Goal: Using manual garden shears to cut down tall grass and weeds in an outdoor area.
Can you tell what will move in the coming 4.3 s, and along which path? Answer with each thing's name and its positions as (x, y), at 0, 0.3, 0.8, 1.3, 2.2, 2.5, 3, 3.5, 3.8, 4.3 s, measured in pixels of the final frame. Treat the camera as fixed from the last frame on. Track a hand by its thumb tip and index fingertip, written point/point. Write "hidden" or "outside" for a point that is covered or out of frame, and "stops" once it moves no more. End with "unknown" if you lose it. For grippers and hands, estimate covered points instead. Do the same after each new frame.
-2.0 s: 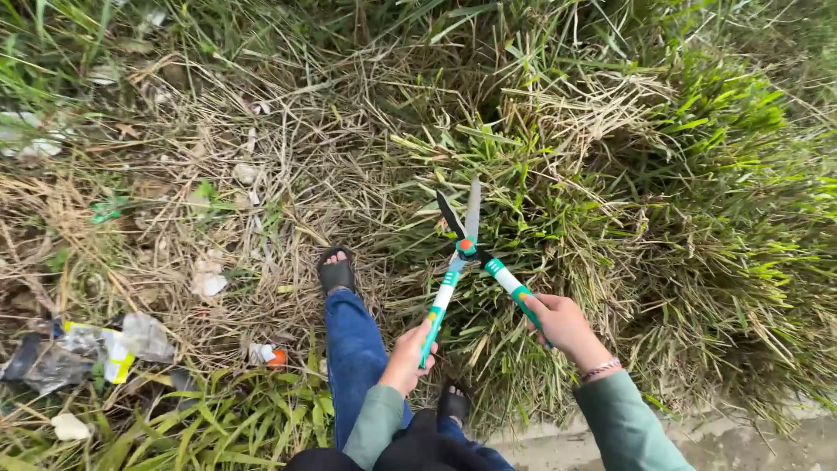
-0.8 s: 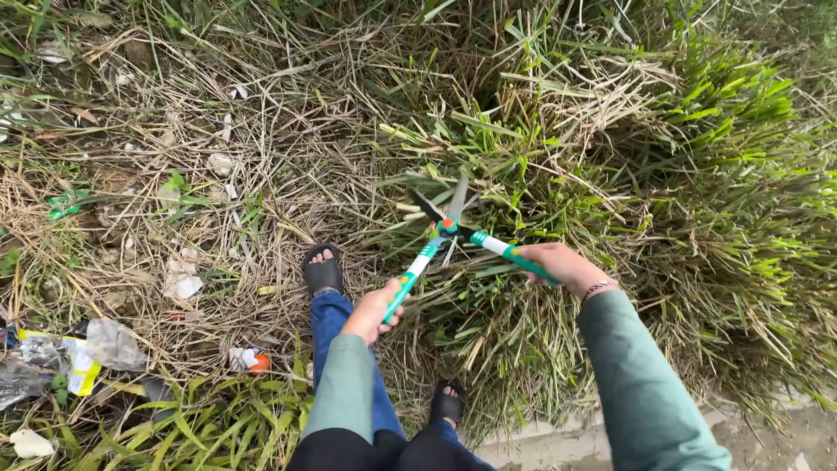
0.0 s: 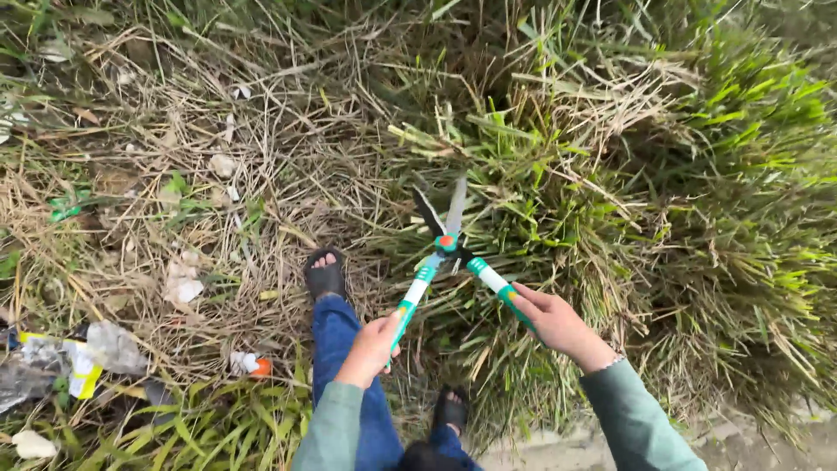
teal and white garden shears: (447, 245) (452, 238) (475, 195) (499, 208) (470, 208) (477, 184) (473, 197) (466, 213) (462, 196) (464, 199)
left hand: (399, 314)/(394, 326) (401, 310)/(398, 320) (440, 262)/(450, 282) (457, 277)/(470, 299) (433, 278)/(449, 297) (423, 236)/(433, 261) (443, 265)/(449, 284) (434, 289)/(450, 308) (425, 264)/(440, 286) (441, 281)/(450, 291)
right hand: (516, 303)/(511, 290) (519, 303)/(516, 287) (542, 226)/(541, 222) (574, 242)/(570, 234) (508, 242)/(512, 250) (550, 189)/(550, 190) (517, 242)/(522, 236) (532, 241)/(528, 239) (524, 210)/(523, 209) (530, 251)/(524, 237)

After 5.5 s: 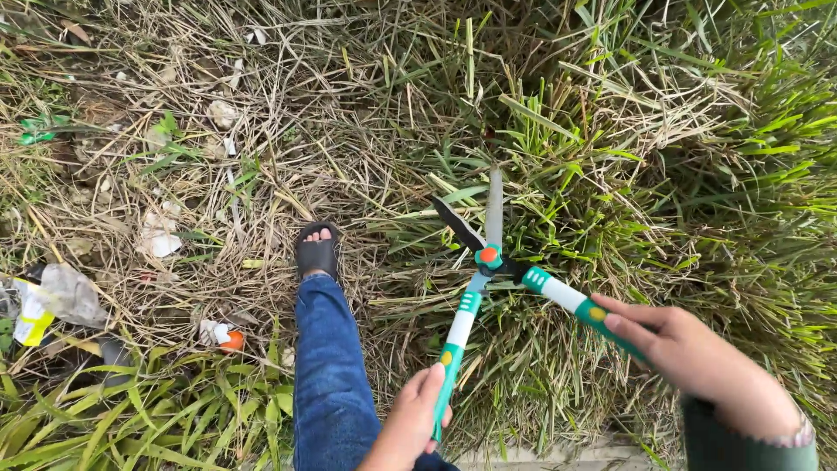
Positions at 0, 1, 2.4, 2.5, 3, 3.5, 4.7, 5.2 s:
teal and white garden shears: (489, 259) (572, 245) (539, 174) (535, 161) (557, 193) (579, 227) (565, 202) (565, 194)
left hand: (440, 364)/(455, 383) (493, 285)/(484, 305) (456, 204)/(440, 220) (492, 224)/(475, 223) (460, 242)/(459, 262) (504, 250)/(486, 259) (506, 251)/(493, 256) (510, 223)/(498, 248)
right hand: (609, 328)/(587, 302) (624, 367)/(614, 341) (622, 242)/(611, 242) (571, 233)/(565, 235) (635, 300)/(617, 284) (621, 329)/(609, 318) (582, 291)/(572, 290) (574, 276)/(554, 285)

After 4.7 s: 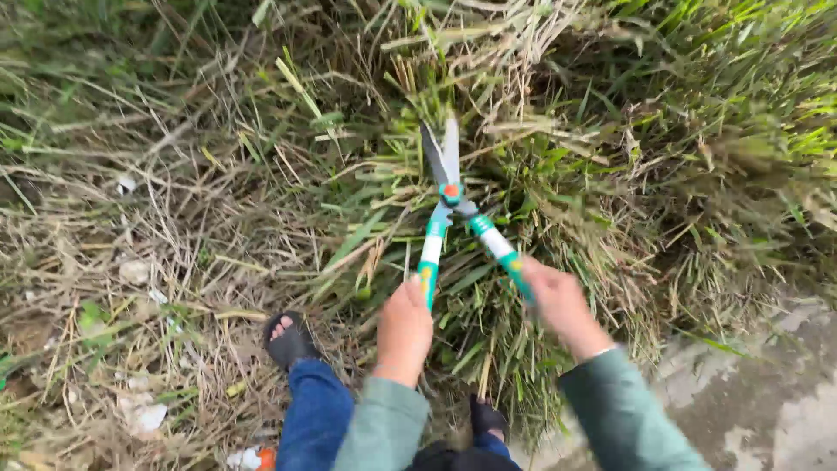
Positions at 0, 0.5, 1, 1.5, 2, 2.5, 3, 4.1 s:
teal and white garden shears: (451, 195) (449, 184) (461, 192) (449, 160) (454, 173) (444, 217) (415, 189) (435, 205)
left hand: (413, 284)/(415, 285) (401, 253)/(415, 276) (377, 255)/(385, 294) (395, 260)/(383, 227) (379, 258)/(395, 286) (389, 330)/(402, 360) (374, 272)/(396, 288) (376, 287)/(385, 292)
right hand: (513, 277)/(511, 274) (507, 258)/(498, 272) (572, 250)/(553, 245) (544, 192)/(549, 202) (553, 252)/(535, 259) (550, 294)/(537, 281) (493, 225)/(496, 213) (533, 260)/(546, 288)

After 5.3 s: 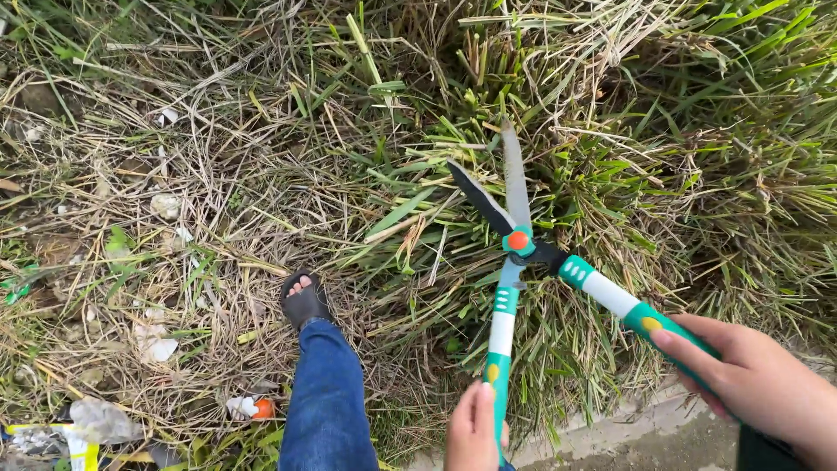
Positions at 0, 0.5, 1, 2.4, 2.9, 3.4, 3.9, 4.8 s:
teal and white garden shears: (518, 245) (481, 223) (498, 193) (519, 257) (520, 259) (571, 311) (591, 262) (615, 224)
left hand: (485, 387)/(503, 388) (435, 333)/(451, 353) (453, 328)/(449, 312) (474, 334)/(462, 340) (480, 331)/(480, 351) (500, 358)/(487, 359) (532, 299)/(499, 296) (562, 271)/(531, 267)
right hand: (654, 337)/(666, 370) (597, 277)/(607, 305) (595, 305)/(591, 324) (537, 354)/(535, 352) (550, 351)/(532, 351) (606, 436)/(583, 419) (629, 363)/(609, 353) (622, 328)/(602, 317)

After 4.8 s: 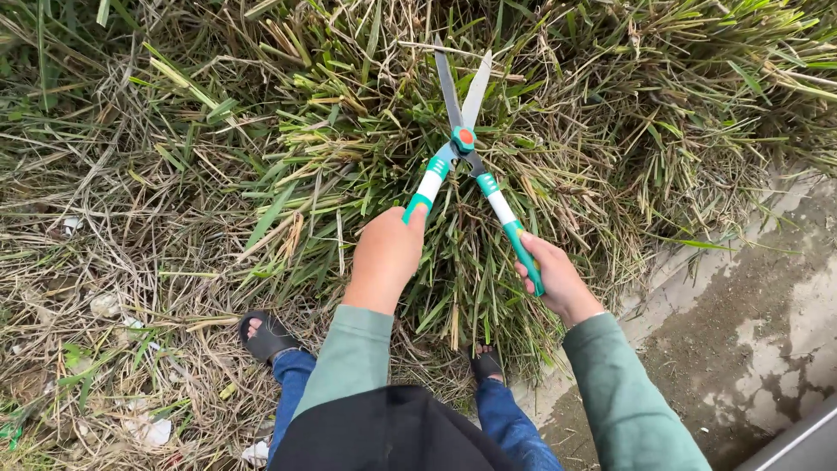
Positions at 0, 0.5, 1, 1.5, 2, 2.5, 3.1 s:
teal and white garden shears: (463, 141) (466, 162) (466, 159) (473, 157) (482, 173) (510, 168) (518, 149)
left hand: (413, 210)/(401, 218) (409, 211)/(398, 220) (428, 220)/(419, 232) (433, 217)/(424, 230) (419, 223)/(407, 235) (461, 200)/(439, 210) (478, 192)/(460, 206)
right hand: (523, 236)/(510, 234) (527, 237)/(516, 240) (523, 231)/(518, 243) (542, 225)/(531, 243) (552, 261)/(540, 268) (583, 238)/(570, 258) (579, 216)/(566, 238)

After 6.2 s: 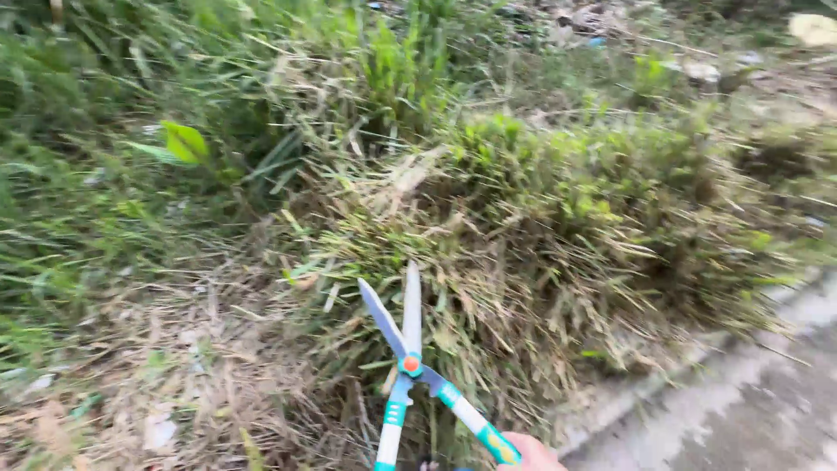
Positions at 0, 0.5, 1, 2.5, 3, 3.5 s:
teal and white garden shears: (411, 366) (541, 384) (751, 300) outside outside outside
right hand: (504, 466)/(497, 442) outside outside outside outside outside

